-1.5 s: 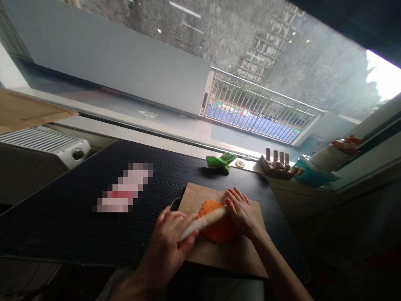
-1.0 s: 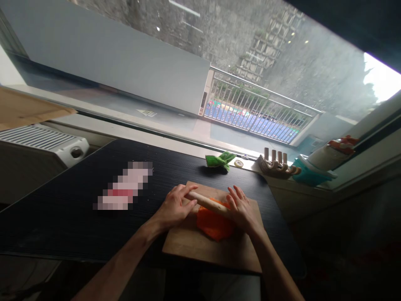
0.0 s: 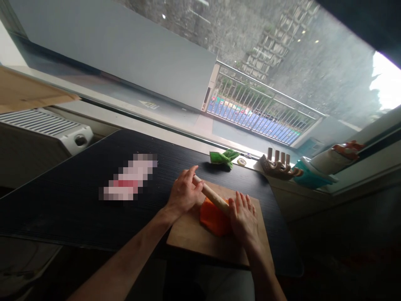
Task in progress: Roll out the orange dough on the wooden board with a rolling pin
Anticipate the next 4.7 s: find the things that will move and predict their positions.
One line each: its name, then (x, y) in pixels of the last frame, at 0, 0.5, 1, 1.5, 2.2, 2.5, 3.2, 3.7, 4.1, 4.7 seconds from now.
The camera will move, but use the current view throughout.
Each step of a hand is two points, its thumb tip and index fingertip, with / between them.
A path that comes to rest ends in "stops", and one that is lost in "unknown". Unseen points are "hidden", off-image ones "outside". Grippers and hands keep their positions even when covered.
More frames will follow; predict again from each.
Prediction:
wooden rolling pin: (214, 197) (214, 203) (211, 203) (210, 211) (204, 219) (197, 218) (212, 227) (208, 232) (208, 225) (229, 211)
left hand: (200, 181)/(199, 167) (200, 185)/(203, 183) (194, 193)/(199, 189) (186, 222)/(198, 211) (182, 241)/(199, 223) (185, 242)/(193, 222) (202, 269)/(207, 240) (202, 272)/(208, 243) (200, 240)/(206, 229) (240, 194)/(239, 187)
right hand: (232, 205)/(237, 196) (225, 211)/(233, 200) (227, 198)/(229, 190) (224, 183)/(224, 179) (216, 184)/(212, 184) (197, 178)/(195, 178) (210, 192)/(208, 183) (207, 192)/(205, 184) (218, 208)/(216, 196) (242, 242)/(235, 224)

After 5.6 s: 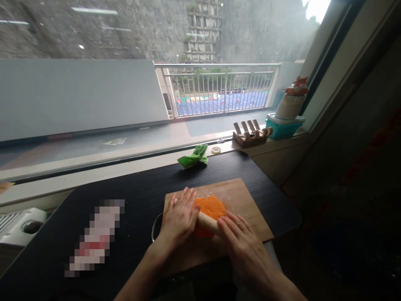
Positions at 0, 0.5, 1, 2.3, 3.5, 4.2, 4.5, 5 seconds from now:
wooden rolling pin: (207, 222) (208, 227) (209, 233) (204, 229) (204, 235) (197, 236) (194, 229) (194, 232)
left hand: (198, 207)/(198, 193) (197, 210)/(196, 197) (194, 218)/(193, 200) (165, 246)/(171, 230) (162, 253)/(171, 233) (170, 262)/(173, 244) (165, 260)/(168, 242) (160, 261)/(163, 244)
right hand: (232, 240)/(218, 222) (236, 248)/(226, 228) (239, 254)/(228, 236) (242, 222)/(239, 213) (247, 217)/(249, 229) (202, 208)/(199, 193) (193, 203)/(194, 189) (195, 205)/(196, 192)

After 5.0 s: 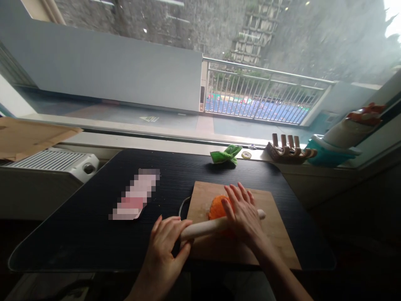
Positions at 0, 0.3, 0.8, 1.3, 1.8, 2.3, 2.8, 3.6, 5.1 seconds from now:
wooden rolling pin: (219, 225) (218, 217) (219, 217) (218, 215) (221, 222) (223, 234) (226, 233) (220, 211) (214, 215)
left hand: (185, 237)/(191, 224) (187, 232)/(191, 215) (193, 231)/(197, 216) (193, 231)/(197, 217) (196, 242)/(201, 226) (197, 262)/(203, 242) (202, 261)/(207, 242) (200, 214)/(200, 202) (201, 239)/(205, 221)
right hand: (224, 199)/(225, 187) (223, 192)/(225, 183) (222, 191)/(223, 182) (219, 188)/(220, 178) (224, 197)/(223, 185) (227, 205)/(222, 191) (224, 204)/(219, 189) (229, 193)/(233, 184) (209, 181)/(208, 171)

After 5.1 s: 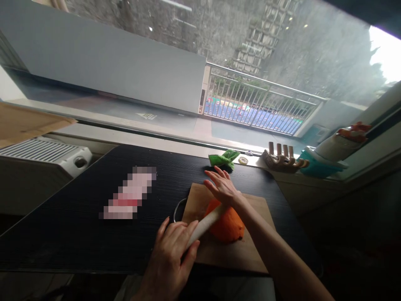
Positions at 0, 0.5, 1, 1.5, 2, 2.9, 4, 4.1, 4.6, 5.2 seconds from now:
wooden rolling pin: (211, 219) (211, 223) (212, 223) (212, 221) (214, 223) (227, 228) (232, 226) (228, 227) (228, 227) (221, 229)
left hand: (196, 243)/(202, 224) (198, 252)/(205, 230) (197, 257)/(206, 233) (195, 254)/(207, 232) (198, 256)/(208, 233) (217, 272)/(227, 259) (231, 275)/(243, 264) (230, 275)/(241, 263) (240, 275)/(249, 265) (235, 279)/(243, 263)
right hand: (207, 185)/(206, 174) (202, 187)/(201, 175) (202, 186)/(202, 172) (203, 184)/(202, 170) (206, 186)/(205, 172) (217, 192)/(213, 181) (213, 191)/(210, 181) (209, 190)/(206, 179) (203, 192)/(200, 180) (187, 198)/(185, 181)

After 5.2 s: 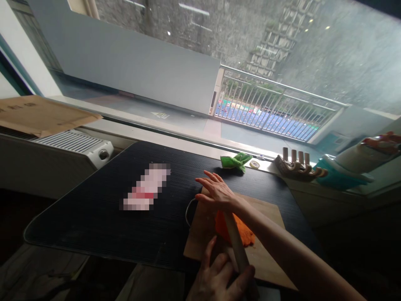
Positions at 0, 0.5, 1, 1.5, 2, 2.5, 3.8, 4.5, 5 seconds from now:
wooden rolling pin: (232, 231) (233, 232) (236, 231) (236, 230) (234, 234) (232, 235) (241, 223) (234, 232) (235, 229)
left hand: (246, 284)/(256, 269) (243, 291)/(253, 276) (238, 212)/(235, 200) (234, 209)/(234, 198) (226, 211)/(228, 197) (223, 216)/(225, 200) (238, 201)/(234, 193) (223, 221)/(225, 202) (227, 215)/(225, 199)
right hand: (199, 197)/(198, 180) (203, 184)/(200, 173) (245, 269)/(245, 242) (260, 262)/(254, 237) (263, 272)/(254, 246) (258, 272)/(251, 245) (264, 254)/(259, 235) (258, 256)/(252, 239) (256, 248)/(251, 231)

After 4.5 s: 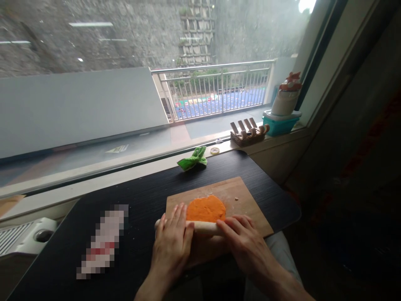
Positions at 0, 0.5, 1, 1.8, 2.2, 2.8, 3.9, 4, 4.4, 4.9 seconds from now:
wooden rolling pin: (202, 227) (202, 224) (183, 228) (191, 244) (203, 244) (203, 243) (203, 239) (203, 238) (194, 242) (185, 243)
left hand: (191, 224)/(189, 205) (192, 217)/(189, 201) (172, 253)/(174, 234) (192, 284)/(187, 259) (205, 298)/(201, 270) (201, 291)/(207, 276) outside/(217, 285) (209, 296)/(215, 282) (196, 291)/(199, 271) (189, 289)/(185, 263)
right hand: (226, 235)/(216, 224) (222, 228)/(213, 217) (183, 204)/(178, 202) (178, 226)/(169, 211) (197, 225)/(189, 210) (199, 225)/(191, 210) (205, 230)/(196, 214) (206, 229)/(197, 213) (186, 230)/(180, 213) (168, 230)/(167, 211)

